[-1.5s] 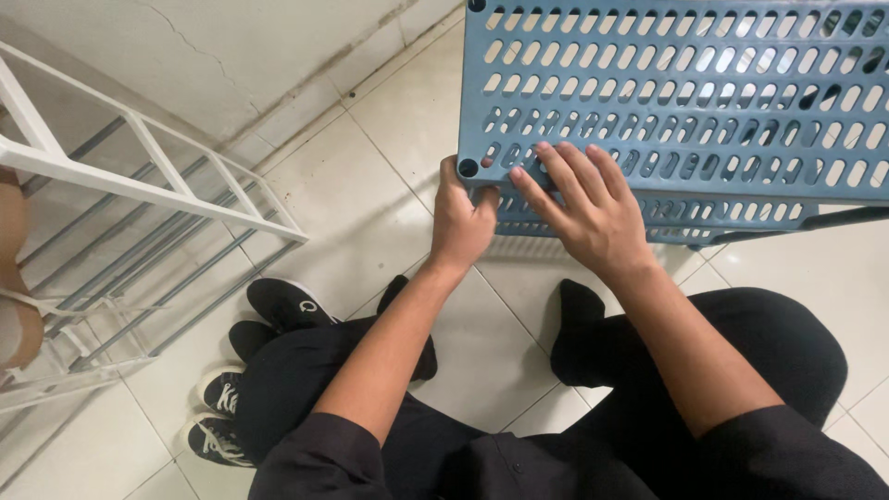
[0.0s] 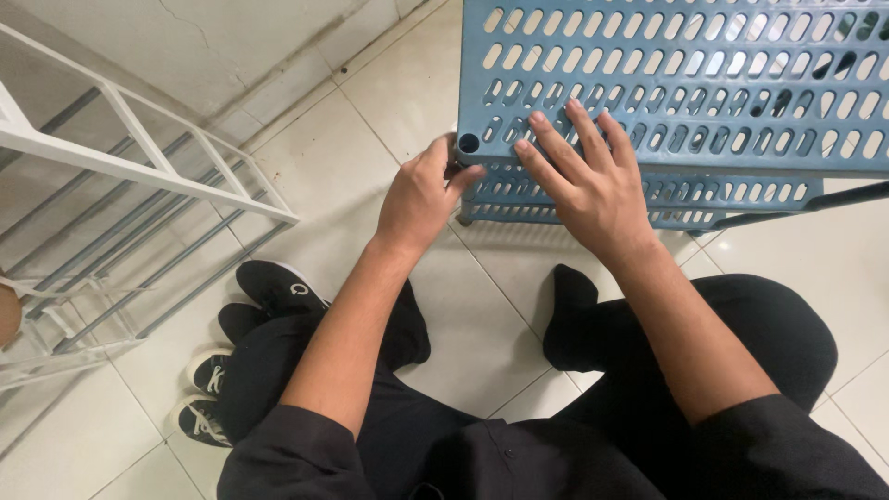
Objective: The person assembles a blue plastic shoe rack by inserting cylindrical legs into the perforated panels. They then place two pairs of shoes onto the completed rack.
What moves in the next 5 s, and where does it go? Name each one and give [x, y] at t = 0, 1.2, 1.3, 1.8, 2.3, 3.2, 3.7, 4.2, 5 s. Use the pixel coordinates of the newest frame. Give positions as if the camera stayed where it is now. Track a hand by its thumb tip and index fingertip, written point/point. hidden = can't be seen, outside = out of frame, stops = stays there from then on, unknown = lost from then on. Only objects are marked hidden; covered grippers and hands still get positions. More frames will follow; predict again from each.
blue plastic shoe rack: [674, 97] [660, 92] [661, 92] [658, 95] [681, 90] [576, 83] [533, 95] [496, 96] [510, 84]
left hand: [482, 167]/[458, 128] [456, 69]/[451, 87] [457, 72]/[455, 95] [458, 79]/[455, 99] [471, 105]/[444, 112] [476, 183]/[430, 107] [471, 174]/[411, 121] [401, 219]/[346, 158] [370, 206]/[346, 180]
right hand: [559, 163]/[520, 143] [540, 170]/[500, 139] [541, 170]/[499, 140] [529, 166]/[496, 139] [652, 207]/[707, 86] [644, 189]/[674, 109] [641, 196]/[653, 136] [638, 131]/[628, 59] [617, 109]/[612, 31]

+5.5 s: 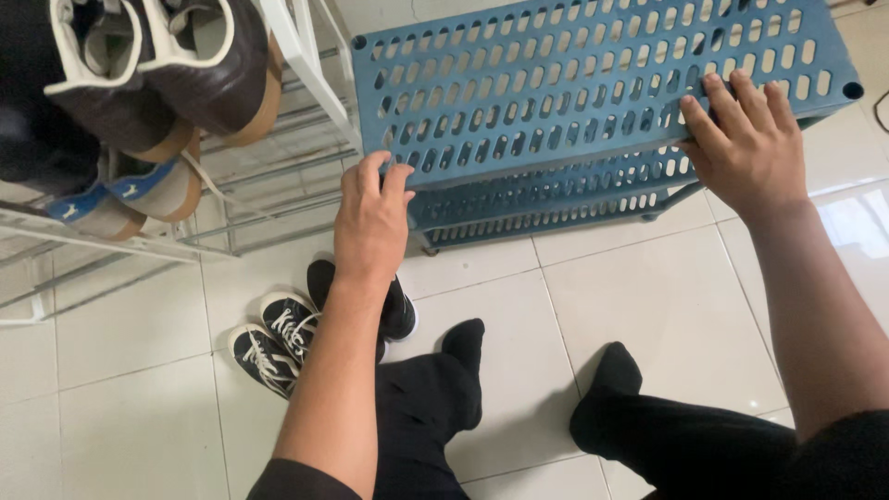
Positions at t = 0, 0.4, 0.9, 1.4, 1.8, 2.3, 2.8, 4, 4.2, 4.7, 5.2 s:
blue plastic shoe rack: [583, 111] [556, 152] [605, 186] stops
black running shoe: [324, 286] [324, 286] [324, 286] [324, 286] [341, 308] [328, 329] [235, 378] [716, 223] [826, 148] [791, 106] [779, 184]
black running shoe: [394, 308] [394, 308] [394, 308] [394, 308] [374, 279] [371, 298] [298, 318] outside outside outside outside
left hand: [412, 195]/[406, 171] [405, 205]/[404, 180] [415, 253]/[410, 212] [394, 339]/[380, 322] [393, 348]/[390, 337] [387, 357]/[373, 352] [329, 400]/[301, 396] [645, 283]/[613, 255] [725, 239]/[693, 212] [732, 179]/[738, 93] [493, 322]/[473, 295]
right hand: [683, 139]/[692, 101] [712, 166]/[714, 141] [715, 188]/[705, 149] [435, 334]/[413, 311] [436, 328]/[414, 300] [421, 331]/[414, 319] [375, 357]/[364, 340] [829, 257]/[864, 212] [872, 221]/outside [843, 165]/[884, 118] outside

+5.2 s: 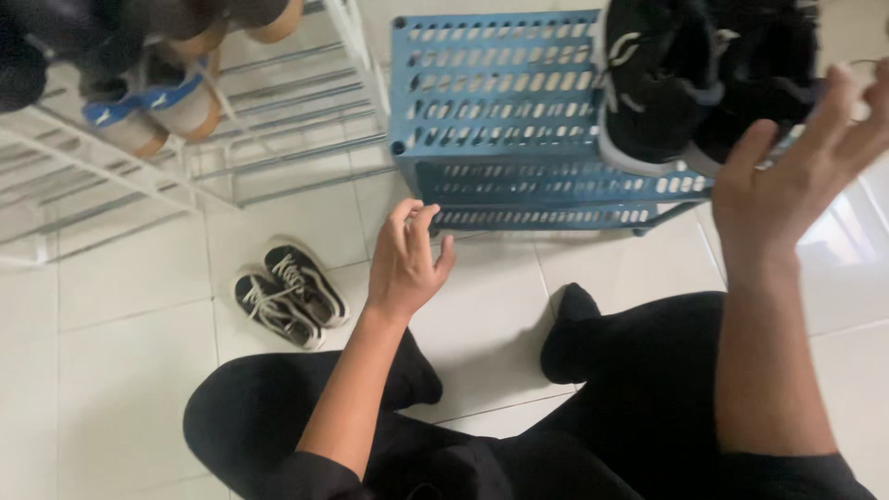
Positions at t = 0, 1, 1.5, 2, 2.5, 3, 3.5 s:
black sneaker with white stripe and laces: [276, 310] [290, 309] [280, 319] [264, 327] [269, 318] [354, 160] [447, 62]
black sneaker with white stripe and laces: [306, 282] [321, 282] [318, 298] [311, 282] [354, 210] [512, 105] [538, 57]
left hand: [448, 236]/[432, 203] [349, 345]/[330, 333] [323, 337]/[331, 341] [302, 369]/[285, 373] [328, 402]/[293, 397] [413, 294]/[378, 293] [482, 164]/[457, 161]
right hand: [766, 145]/[811, 83] [372, 341]/[352, 321] [356, 335]/[355, 320] [366, 345]/[363, 327] [427, 337]/[431, 318] [532, 246]/[550, 214] [537, 158]/[551, 130]

